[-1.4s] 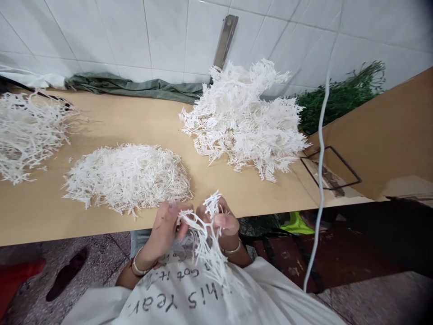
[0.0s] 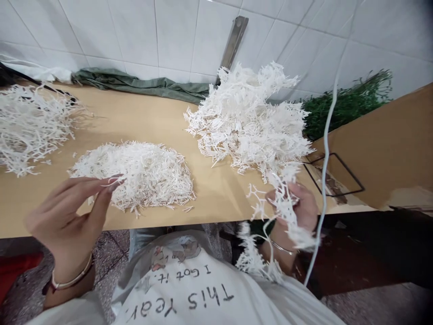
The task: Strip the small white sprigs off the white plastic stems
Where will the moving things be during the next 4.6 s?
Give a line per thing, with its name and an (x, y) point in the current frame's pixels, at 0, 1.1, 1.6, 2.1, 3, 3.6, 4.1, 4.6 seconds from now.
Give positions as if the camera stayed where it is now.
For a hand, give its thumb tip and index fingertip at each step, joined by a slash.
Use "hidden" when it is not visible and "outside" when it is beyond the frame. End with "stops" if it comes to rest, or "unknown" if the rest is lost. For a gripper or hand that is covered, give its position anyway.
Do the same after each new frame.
white branching plastic stem: (279, 209) (214, 221) (219, 224) (287, 214) (220, 217) (205, 221) (231, 205) hidden
left hand: (123, 191)/(126, 180) (199, 204)/(207, 191) (192, 210)/(190, 213) (145, 183)/(142, 186) (183, 189)/(183, 177) (196, 207)/(190, 199) (186, 211)/(179, 218) (151, 175)/(143, 188)
right hand: (278, 182)/(281, 202) (210, 210)/(214, 203) (213, 203)/(226, 209) (307, 181)/(300, 194) (220, 193)/(232, 203) (201, 198)/(216, 206) (246, 177)/(251, 190) unknown

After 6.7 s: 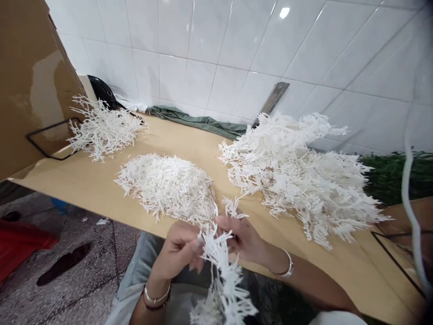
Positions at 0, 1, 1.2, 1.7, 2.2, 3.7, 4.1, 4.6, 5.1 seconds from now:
white branching plastic stem: (220, 253) (205, 240) (205, 252) (219, 265) (224, 251) hidden (262, 259) (259, 255) (257, 252)
heap of small white sprigs: (169, 185) (169, 185) (169, 185) (169, 185) (169, 185) (169, 185) (169, 185) (170, 186) (166, 173)
right hand: (219, 215)/(232, 239) (199, 218)/(216, 229) (204, 239)/(216, 256) (211, 256)/(228, 264) unknown

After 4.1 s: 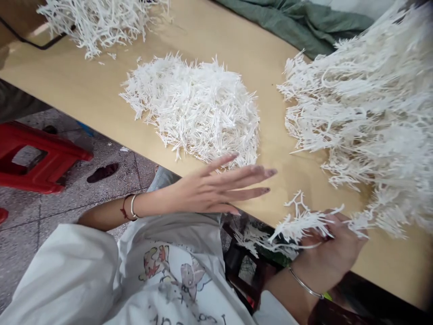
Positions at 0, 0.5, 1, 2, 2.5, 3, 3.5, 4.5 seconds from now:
white branching plastic stem: (301, 225) (301, 221) (297, 216) (276, 215) (221, 191) (216, 175) (234, 192) (244, 190)
heap of small white sprigs: (196, 108) (197, 105) (189, 89) (187, 85) (192, 91) stops
left hand: (238, 209)/(262, 183) (252, 187)/(280, 166) (244, 144)/(262, 130) (242, 153)/(258, 120) (216, 132)/(183, 78) (212, 149)/(217, 155) (219, 191)/(214, 191) (233, 178)/(230, 171)
right hand: (318, 219)/(334, 229) (312, 212)/(329, 229) (310, 207)/(322, 222) (294, 201)/(295, 222) (226, 181)/(250, 202) (213, 166)/(223, 182) (239, 183)/(245, 201) (237, 188)/(245, 203)

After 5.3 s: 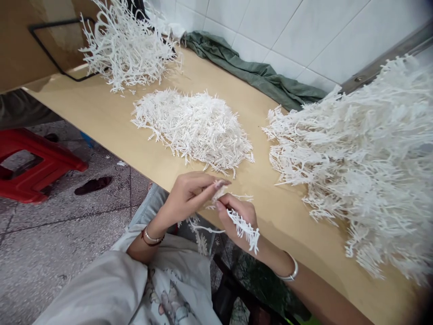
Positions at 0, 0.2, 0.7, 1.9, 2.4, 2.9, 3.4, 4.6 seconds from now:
white branching plastic stem: (226, 209) (221, 210) (220, 224) (223, 211) (232, 219) (236, 223) (236, 209) (232, 255)
left hand: (221, 185)/(226, 191) (213, 176)/(222, 178) (196, 164)/(200, 163) (215, 183)/(224, 190) (211, 178)/(220, 190) (213, 175)/(216, 172) (211, 172)/(207, 157) (183, 156)/(192, 163)
right hand: (217, 202)/(222, 215) (219, 205)/(223, 219) (217, 226)/(224, 245) (219, 210)/(226, 227) (228, 224)/(239, 243) (235, 222)/(246, 243) (236, 204)/(242, 224) (238, 268)/(249, 276)

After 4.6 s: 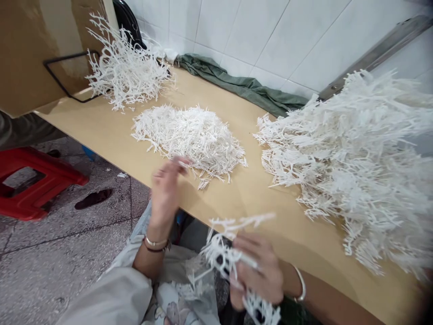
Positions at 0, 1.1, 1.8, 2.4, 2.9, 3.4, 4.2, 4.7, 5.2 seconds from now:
white branching plastic stem: (229, 255) (237, 213) (236, 211) (228, 219) (236, 230) (238, 212) (230, 220) (239, 223) (242, 209)
left hand: (179, 165)/(187, 171) (201, 188)/(203, 182) (221, 208)/(220, 202) (205, 192)/(202, 198) (180, 160)/(182, 170) (211, 181)/(219, 175) (207, 182)/(192, 201) (224, 176)/(208, 201) (202, 163)/(198, 176)
right hand: (233, 265)/(246, 275) (234, 206)/(241, 226) (234, 206)/(239, 227) (228, 215)/(240, 234) (236, 227)/(247, 247) (237, 205)/(244, 225) (230, 217)/(241, 235) (249, 223)/(253, 239) (249, 202)/(256, 216)

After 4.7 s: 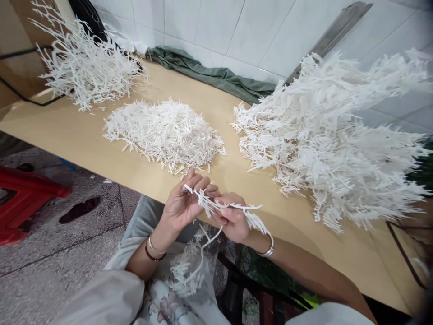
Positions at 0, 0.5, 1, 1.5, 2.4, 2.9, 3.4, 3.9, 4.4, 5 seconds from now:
white branching plastic stem: (214, 208) (218, 195) (218, 191) (210, 203) (220, 227) (222, 222) (224, 203) (223, 197) stops
left hand: (198, 166)/(185, 192) (176, 156)/(175, 169) (209, 185)/(209, 180) (205, 185)/(209, 183) (200, 186)/(196, 191) (187, 172)/(188, 167) (192, 184)/(190, 157) (184, 172)/(173, 163) (195, 177)/(199, 174) (216, 196)/(214, 189)
right hand: (220, 205)/(229, 220) (221, 187)/(231, 199) (220, 185)/(226, 202) (205, 206)/(220, 220) (226, 228)/(233, 241) (220, 218)/(232, 235) (227, 198)/(236, 220) (233, 183)/(235, 210) (228, 184)/(230, 209) (236, 175)/(224, 203)

